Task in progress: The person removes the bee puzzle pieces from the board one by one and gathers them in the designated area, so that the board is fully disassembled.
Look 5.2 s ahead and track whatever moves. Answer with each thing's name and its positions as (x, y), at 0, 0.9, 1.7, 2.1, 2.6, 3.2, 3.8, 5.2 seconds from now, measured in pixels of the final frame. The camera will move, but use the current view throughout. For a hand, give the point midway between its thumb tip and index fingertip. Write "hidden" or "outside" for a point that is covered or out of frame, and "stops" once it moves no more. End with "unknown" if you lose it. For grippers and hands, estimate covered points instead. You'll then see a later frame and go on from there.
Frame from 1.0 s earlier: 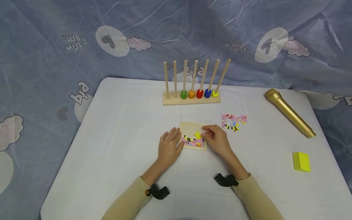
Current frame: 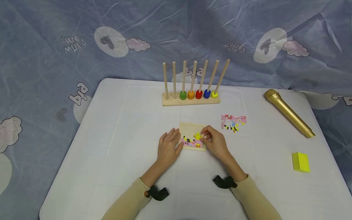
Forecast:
puzzle piece with yellow bee face: (199, 136) (231, 126) (243, 127) stops
right hand: (205, 137) (239, 125) (253, 124) (252, 125) (252, 126) (251, 126) (250, 123) (190, 142)

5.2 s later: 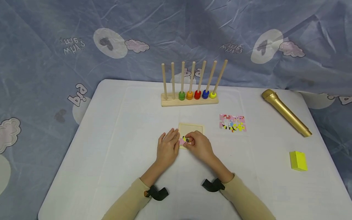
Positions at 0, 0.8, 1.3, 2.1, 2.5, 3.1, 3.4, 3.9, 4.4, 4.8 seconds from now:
pink corner puzzle piece with bee tail: (183, 141) (183, 140) (183, 141) (224, 131) stops
right hand: (189, 142) (189, 142) (190, 141) (232, 130) (231, 130) (231, 131) (231, 131) (231, 131) (233, 129) (209, 136)

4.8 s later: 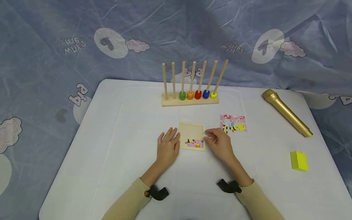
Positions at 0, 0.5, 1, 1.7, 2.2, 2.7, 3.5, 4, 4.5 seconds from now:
pink edge puzzle piece with bee stripes: (191, 143) (191, 143) (191, 142) (199, 139) (234, 132) stops
right hand: (209, 135) (195, 141) (196, 144) (207, 137) (242, 131) stops

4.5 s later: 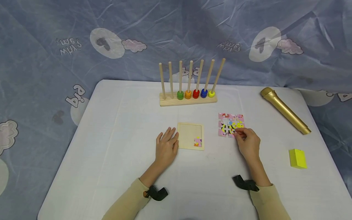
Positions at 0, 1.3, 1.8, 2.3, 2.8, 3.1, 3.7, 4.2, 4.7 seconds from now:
pink corner puzzle piece with orange pot: (197, 142) (197, 142) (198, 142) (198, 142) (198, 141) (220, 137) (244, 134) stops
right hand: (240, 132) (212, 135) (203, 141) (202, 144) (204, 141) (226, 133) (252, 131) stops

